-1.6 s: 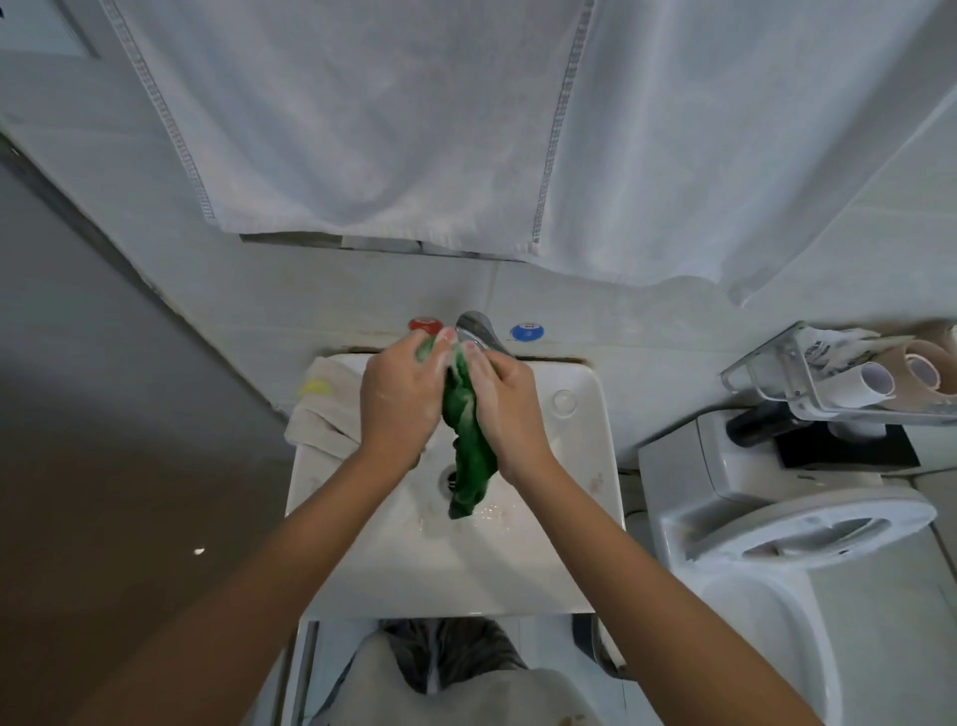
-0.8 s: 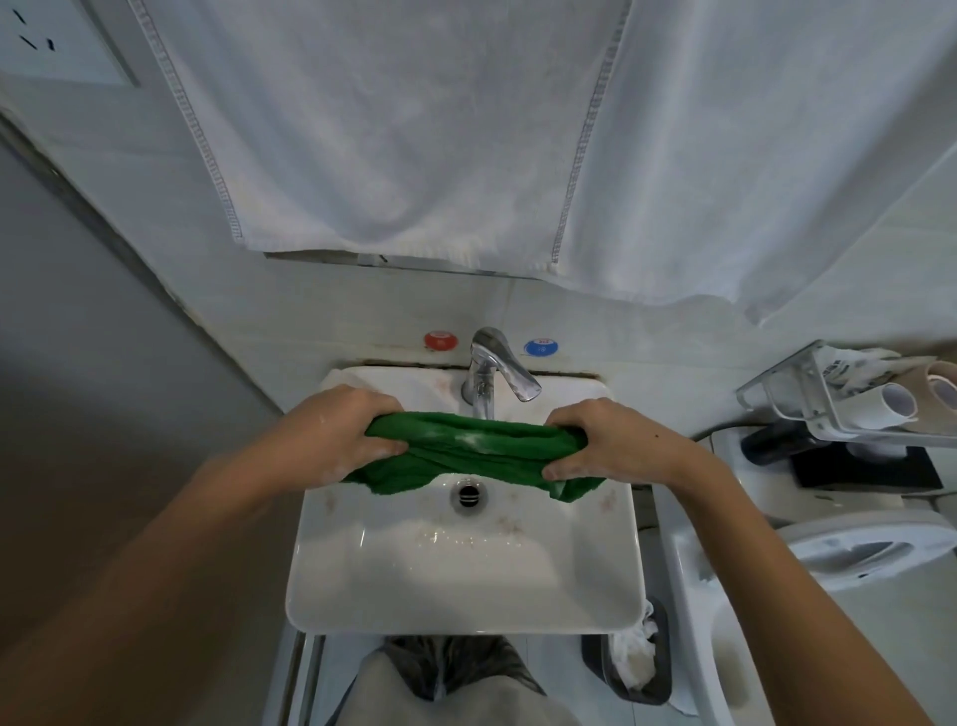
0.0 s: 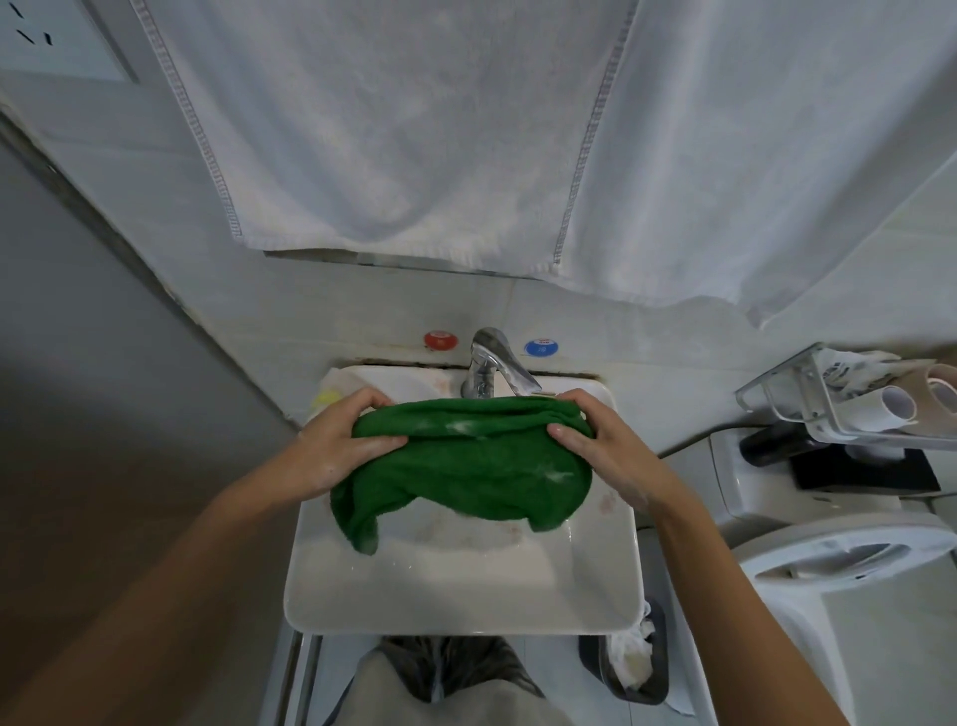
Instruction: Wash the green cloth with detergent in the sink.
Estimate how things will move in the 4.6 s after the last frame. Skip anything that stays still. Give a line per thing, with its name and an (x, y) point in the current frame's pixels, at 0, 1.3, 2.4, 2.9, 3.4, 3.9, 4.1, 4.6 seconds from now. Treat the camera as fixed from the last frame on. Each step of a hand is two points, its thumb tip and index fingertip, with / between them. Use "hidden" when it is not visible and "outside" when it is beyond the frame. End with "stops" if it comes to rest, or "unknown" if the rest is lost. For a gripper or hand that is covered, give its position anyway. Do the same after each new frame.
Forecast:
green cloth: (467, 460) (482, 430) (463, 446) (470, 436) (491, 406) (460, 437) (462, 439) (456, 410)
left hand: (415, 436)/(400, 425) (478, 373)/(491, 400) (416, 454)/(392, 446) (444, 438)/(440, 416) (481, 396)/(486, 415) (444, 381)/(446, 394) (449, 385)/(457, 395) (430, 396)/(428, 380)
right hand: (544, 423)/(539, 415) (492, 381)/(477, 392) (514, 450)/(514, 448) (506, 422)/(515, 428) (494, 374)/(503, 393) (457, 407)/(459, 418) (465, 386)/(465, 394) (472, 405)/(496, 404)

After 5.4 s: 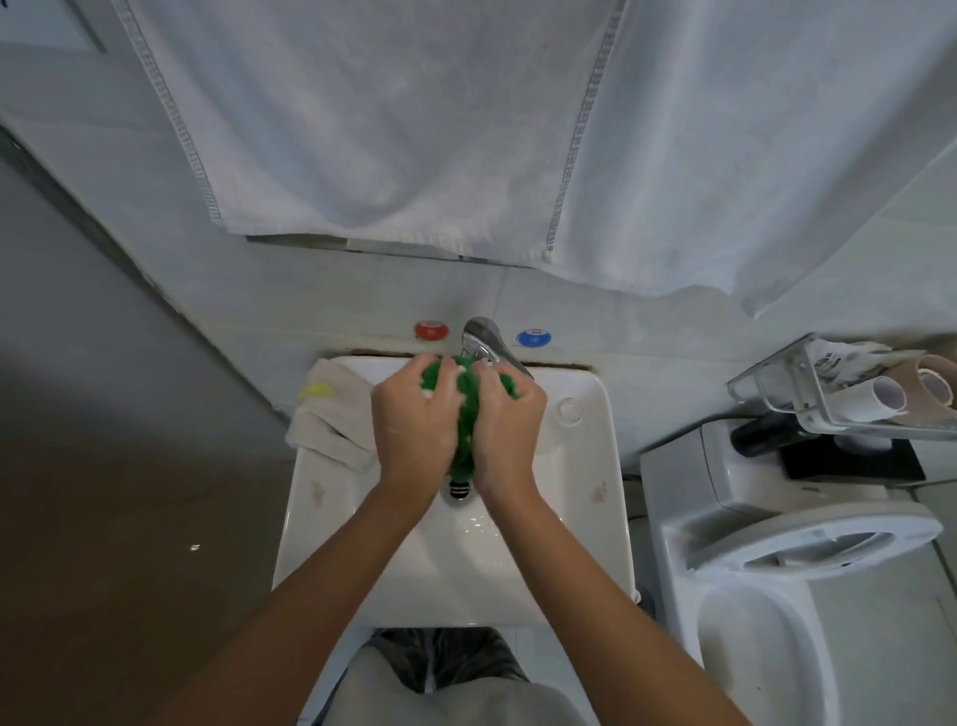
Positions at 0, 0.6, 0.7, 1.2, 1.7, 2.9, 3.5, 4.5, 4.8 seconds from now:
green cloth: (467, 416) (476, 428) (499, 386) (467, 422) (475, 418) (452, 414) (490, 377) (487, 403) (493, 405)
left hand: (445, 360)/(457, 389) (449, 364)/(458, 391) (477, 372)/(486, 401) (438, 358)/(449, 381) (449, 357)/(456, 381) (443, 332)/(453, 326) (488, 387)/(481, 354) (465, 347)/(478, 390) (468, 364)/(477, 405)
right hand: (475, 374)/(471, 393) (481, 384)/(475, 390) (488, 366)/(488, 375) (472, 368)/(465, 387) (476, 366)/(469, 385) (452, 377)/(453, 361) (490, 357)/(479, 334) (482, 342)/(480, 367) (474, 375)/(483, 365)

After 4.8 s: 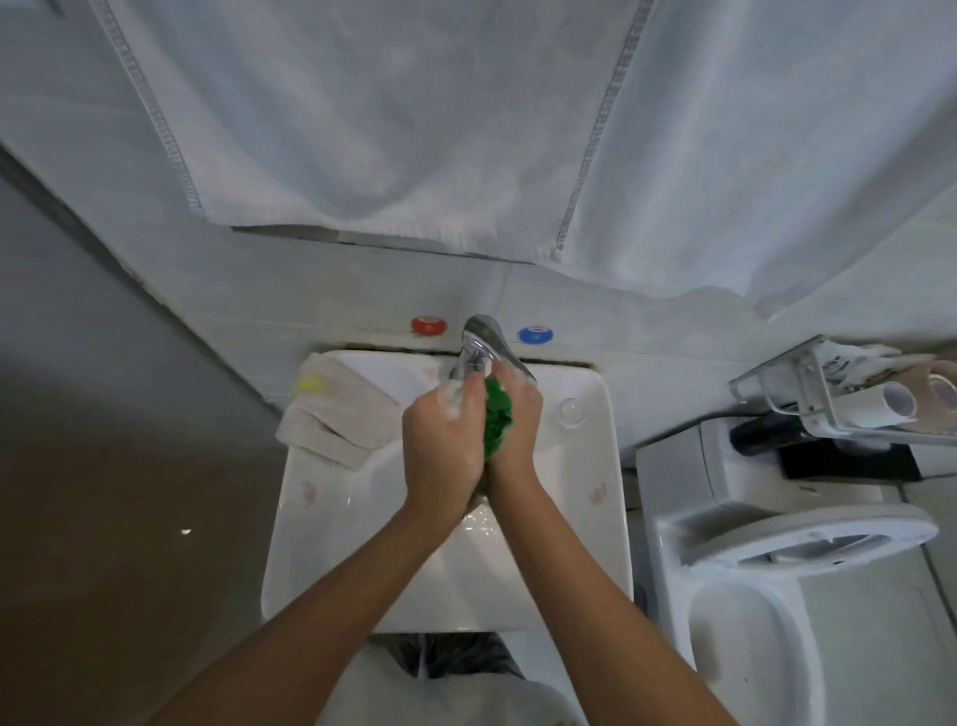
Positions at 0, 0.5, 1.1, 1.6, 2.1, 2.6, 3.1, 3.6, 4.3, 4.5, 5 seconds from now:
green cloth: (495, 413) (454, 450) (440, 470) (458, 457) (457, 464) (468, 498) (469, 472) (463, 459) (464, 460) (463, 473) (462, 461)
left hand: (470, 369)/(479, 415) (444, 386)/(429, 428) (434, 472)/(430, 463) (457, 460)/(452, 433) (459, 450)/(464, 424) (458, 427)/(462, 447) (467, 424)/(478, 421) (459, 432)/(469, 460) (462, 458)/(464, 423) (455, 432)/(462, 447) (455, 417)/(453, 430)
right hand: (475, 380)/(485, 370) (473, 395)/(468, 425) (496, 396)/(498, 392) (511, 440)/(518, 434) (455, 436)/(454, 432) (485, 426)/(476, 448) (468, 444)/(460, 427) (474, 435)/(465, 463) (455, 433)/(457, 427) (462, 439)/(463, 457) (470, 428)/(461, 437)

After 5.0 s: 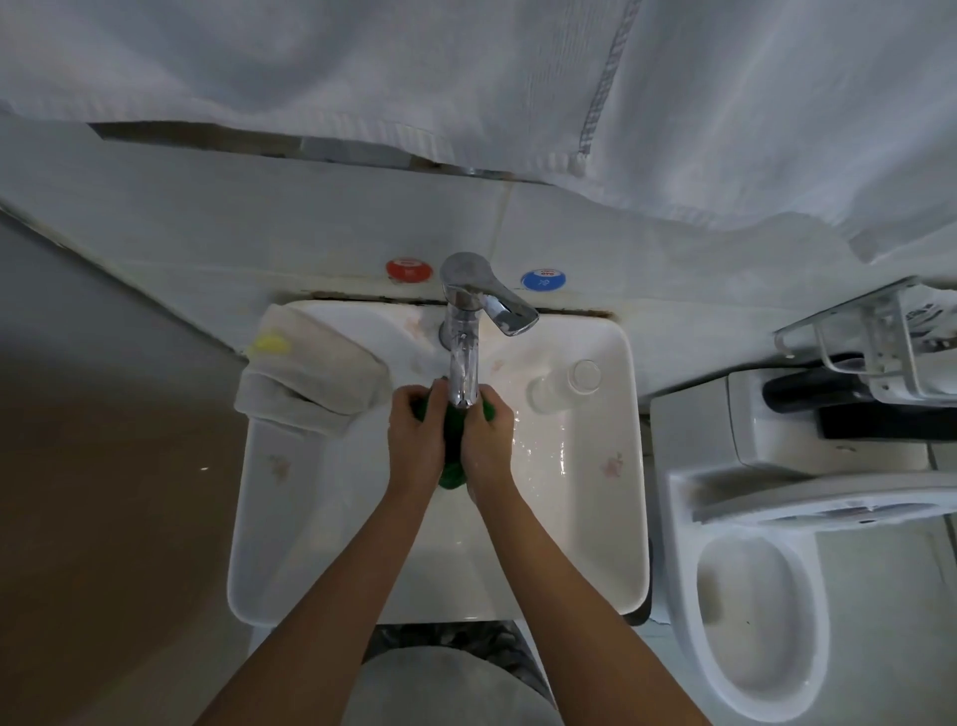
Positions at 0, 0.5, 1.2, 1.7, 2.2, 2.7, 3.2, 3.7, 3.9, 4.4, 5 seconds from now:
left hand: (443, 383)/(442, 398) (449, 415)/(448, 393) (433, 393)/(445, 412) (448, 398)/(458, 416) (439, 432)/(443, 403) (444, 410)/(433, 396) (452, 399)/(452, 422) (451, 398)/(454, 417) (460, 395)/(439, 397) (446, 413)/(461, 384) (438, 405)/(451, 407)
right hand: (463, 395)/(450, 407) (450, 395)/(445, 380) (443, 410)/(442, 424) (454, 409)/(458, 408) (463, 402)/(448, 412) (453, 415)/(455, 415) (459, 400)/(450, 427) (471, 404)/(472, 421) (463, 411)/(470, 389) (460, 400)/(454, 390) (465, 389)/(452, 400)

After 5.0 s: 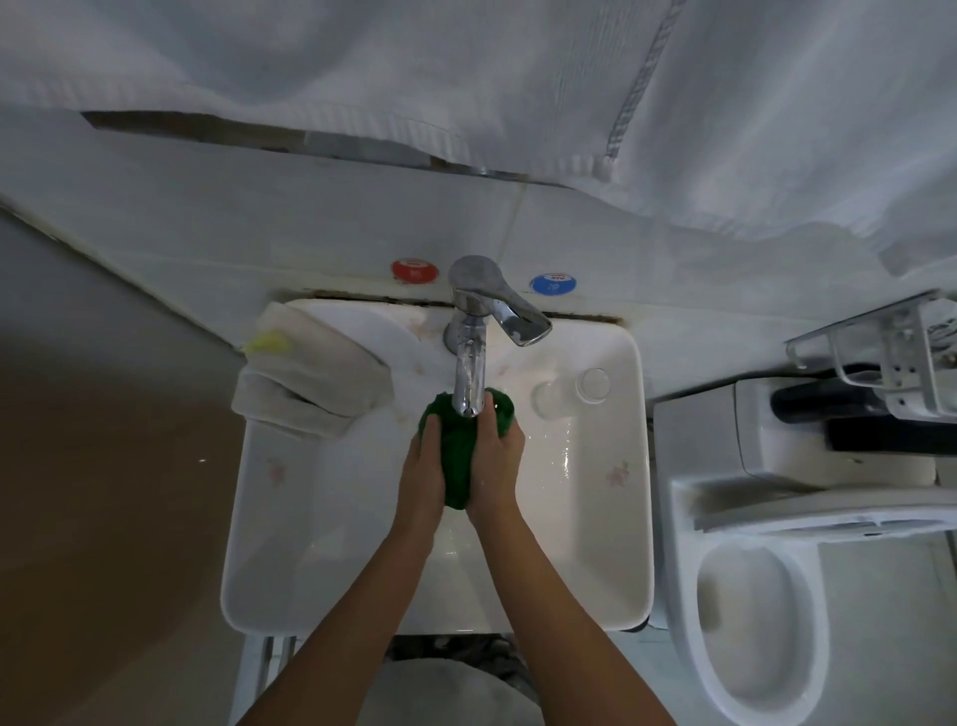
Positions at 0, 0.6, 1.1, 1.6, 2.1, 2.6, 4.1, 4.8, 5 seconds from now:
green cloth: (459, 446) (447, 445) (472, 431) (473, 430) (454, 458) (455, 434) (453, 433) (479, 423) (472, 433)
left hand: (442, 411)/(455, 413) (442, 438)/(432, 396) (464, 402)/(468, 427) (480, 408)/(445, 389) (443, 456)/(460, 422) (449, 398)/(427, 380) (443, 402)/(439, 407) (475, 410)/(437, 392) (456, 414)/(431, 399)
right hand: (470, 396)/(456, 406) (449, 414)/(443, 399) (469, 417)/(476, 441) (491, 407)/(493, 397) (452, 435)/(452, 421) (462, 404)/(466, 397) (441, 417)/(450, 400) (509, 402)/(490, 403) (484, 405)/(475, 403)

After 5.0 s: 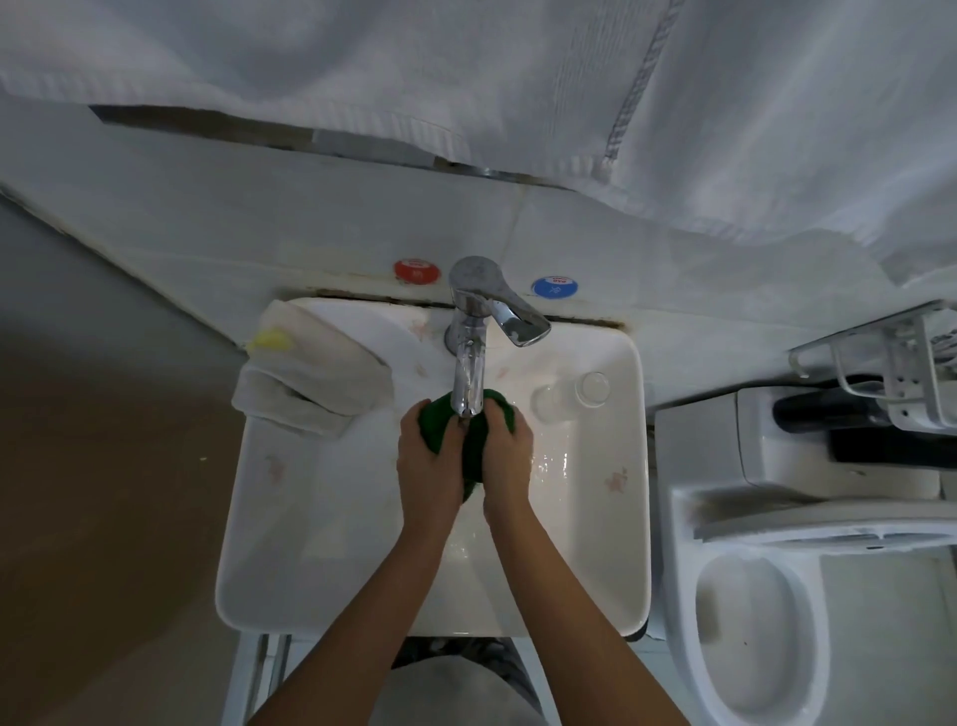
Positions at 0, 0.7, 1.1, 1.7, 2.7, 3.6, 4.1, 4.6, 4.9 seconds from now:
left hand: (454, 415)/(430, 399) (443, 393)/(459, 421) (446, 411)/(419, 379) (448, 408)/(438, 396) (443, 391)/(441, 406) (446, 407)/(428, 385) (454, 415)/(467, 440) (438, 405)/(435, 400) (437, 414)/(437, 400)
right hand: (482, 407)/(474, 404) (472, 399)/(461, 408) (473, 400)/(477, 393) (465, 411)/(484, 393) (442, 415)/(453, 392) (461, 404)/(485, 387) (467, 413)/(472, 439) (465, 406)/(505, 384) (480, 406)/(469, 409)

